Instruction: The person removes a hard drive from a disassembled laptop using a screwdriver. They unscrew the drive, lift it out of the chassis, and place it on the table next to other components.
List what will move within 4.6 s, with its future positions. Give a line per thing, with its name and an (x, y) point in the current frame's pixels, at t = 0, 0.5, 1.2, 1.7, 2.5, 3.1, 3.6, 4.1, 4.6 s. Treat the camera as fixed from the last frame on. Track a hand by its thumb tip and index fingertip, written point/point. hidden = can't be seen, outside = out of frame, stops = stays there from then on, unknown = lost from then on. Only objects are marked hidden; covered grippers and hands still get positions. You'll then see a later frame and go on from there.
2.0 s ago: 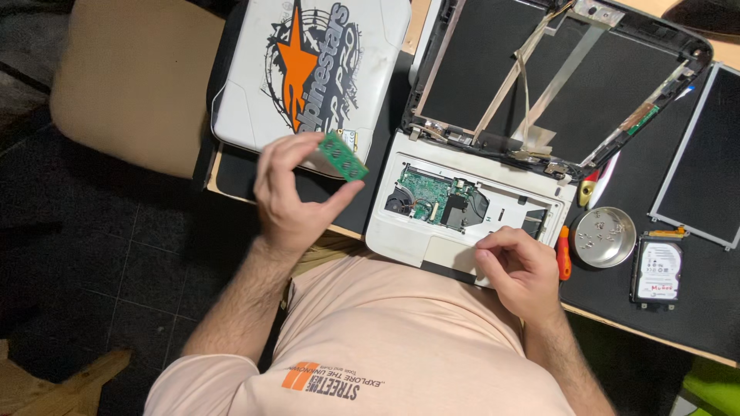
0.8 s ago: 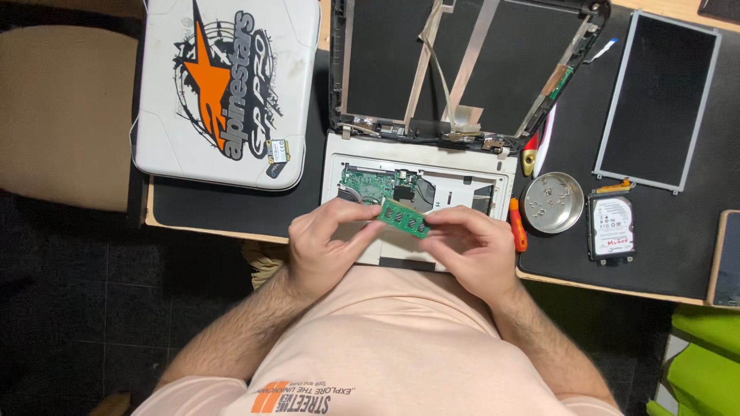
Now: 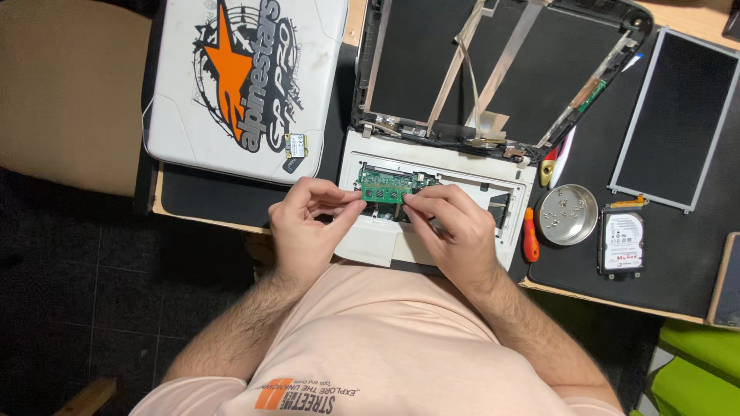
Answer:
left hand: (360, 202)/(342, 196) (358, 200)/(346, 194) (356, 190)/(345, 189) (352, 190)/(350, 186) (364, 182)/(361, 178) (365, 184)/(361, 178) (365, 186)/(363, 182) (356, 205)/(362, 211) (339, 200)/(350, 201)
right hand: (411, 199)/(404, 201) (415, 199)/(409, 198) (413, 195)/(406, 193) (415, 193)/(408, 190) (415, 192)/(413, 191) (414, 192)/(409, 192) (415, 197)/(409, 194) (423, 224)/(414, 222) (425, 255)/(429, 244)

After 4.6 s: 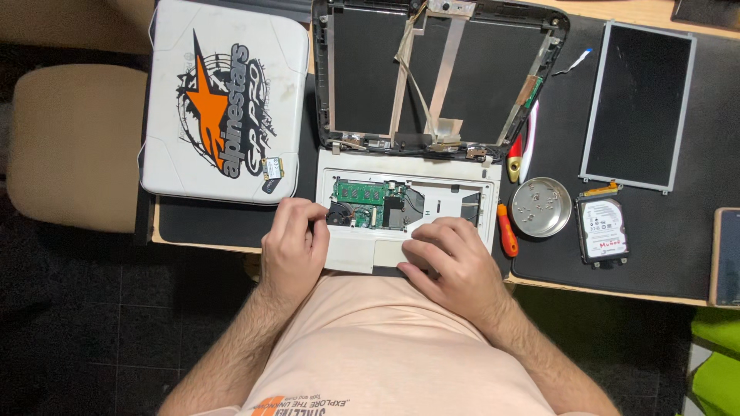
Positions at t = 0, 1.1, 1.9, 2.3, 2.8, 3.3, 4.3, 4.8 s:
hard drive with white label: (602, 228) (602, 228) (603, 230) (524, 228) (443, 214) stops
left hand: (316, 215)/(324, 215) (335, 211)/(342, 209) (405, 218)/(390, 221) (401, 219)/(390, 219) (402, 221)/(396, 213) (405, 227)/(398, 215) (418, 239)/(415, 221) (418, 242)/(417, 219)
right hand: (400, 258)/(402, 247) (427, 248)/(428, 248) (584, 237)/(614, 225) (509, 249)/(526, 217) (444, 235)/(436, 208) (444, 227)/(436, 212) (419, 246)/(424, 216) (448, 253)/(449, 238)

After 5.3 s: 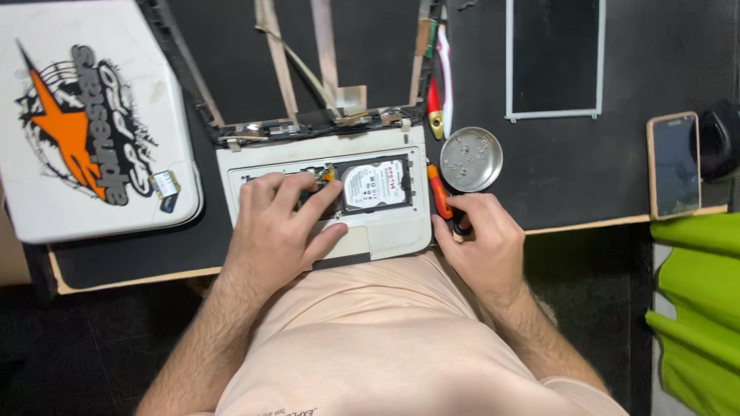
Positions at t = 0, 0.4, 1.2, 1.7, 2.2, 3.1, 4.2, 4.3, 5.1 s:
orange-handled screwdriver: (439, 193) (466, 213) (546, 163) (532, 160) (551, 162) (371, 159) (361, 186) (358, 188) (364, 158)
left hand: (344, 225)/(339, 187) (346, 221)/(340, 184) (345, 213)/(319, 228) (341, 213)/(318, 232) (343, 215)/(318, 231) (320, 193)/(317, 192) (321, 191)/(309, 201) (321, 191)/(308, 201) (338, 205)/(324, 191)
right hand: (442, 212)/(448, 202) (471, 222)/(474, 213) (514, 145)/(555, 154) (506, 140)/(535, 151) (519, 144)/(556, 155) (348, 171)/(376, 133) (332, 195)/(364, 166) (332, 198)/(358, 171) (342, 160)/(361, 128)

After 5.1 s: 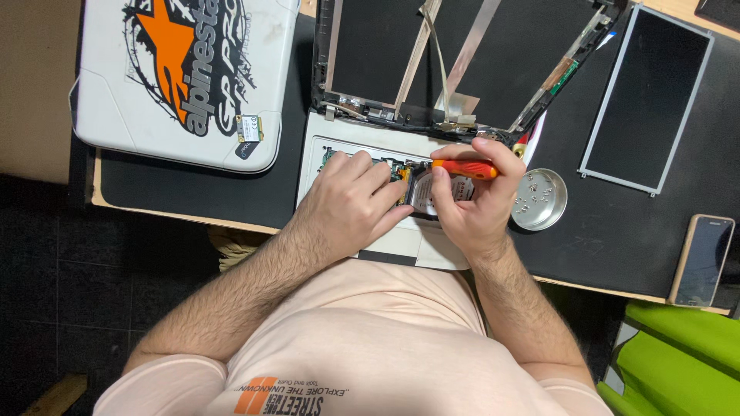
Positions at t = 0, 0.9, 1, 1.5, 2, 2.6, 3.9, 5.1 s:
orange-handled screwdriver: (465, 169) (446, 160) (445, 158) (435, 153) (426, 159) (433, 151) (436, 166) (441, 155)
left hand: (415, 205)/(403, 187) (422, 213)/(409, 169) (422, 213)/(410, 169) (421, 213)/(409, 169) (422, 215)/(405, 172) (423, 213)/(407, 172) (420, 213)/(404, 182) (428, 163)/(429, 159)
right hand: (437, 164)/(477, 141) (431, 161)/(446, 133) (432, 161)/(445, 132) (431, 160)/(428, 114) (415, 158)/(425, 145) (414, 157)/(431, 136) (413, 158)/(432, 146) (428, 147)/(442, 137)

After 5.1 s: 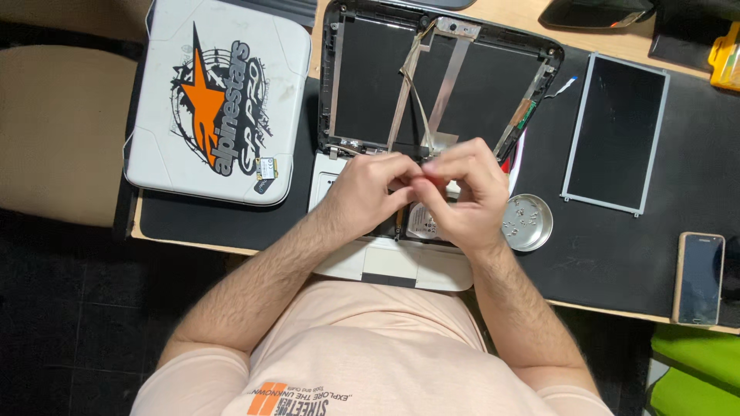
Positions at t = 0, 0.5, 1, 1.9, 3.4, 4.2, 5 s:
orange-handled screwdriver: (428, 180) (425, 178) (433, 179) (433, 182) (433, 176) (424, 179) (412, 185)
left hand: (419, 190)/(419, 185) (413, 188)/(413, 190) (423, 192)/(425, 181) (422, 190)/(422, 183) (392, 221)/(386, 219) (411, 263)/(400, 237) (407, 266)/(400, 233)
right hand: (414, 173)/(425, 164) (410, 181)/(417, 166) (415, 178)/(437, 167) (412, 175)/(433, 168) (417, 176)/(431, 158) (417, 192)/(411, 168) (440, 185)/(434, 190)

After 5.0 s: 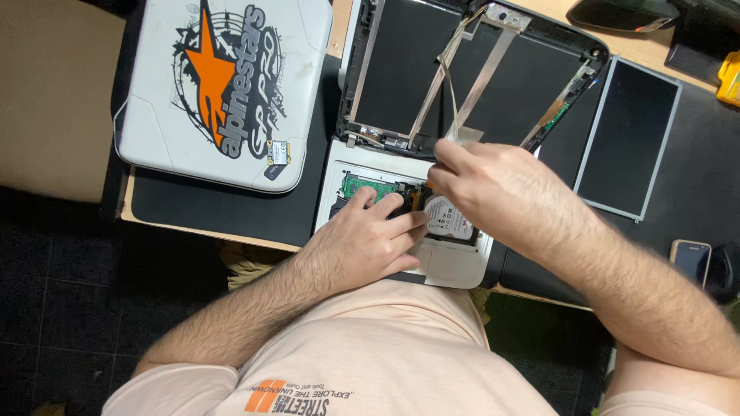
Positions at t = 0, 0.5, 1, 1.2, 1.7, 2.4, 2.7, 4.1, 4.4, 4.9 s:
right hand: (461, 184)/(456, 189) (425, 186)/(454, 182) (429, 181)/(431, 172) (445, 187)/(437, 179) (437, 187)/(438, 180) (430, 182)/(435, 168) (432, 186)/(436, 171) (443, 180)/(450, 173) stops

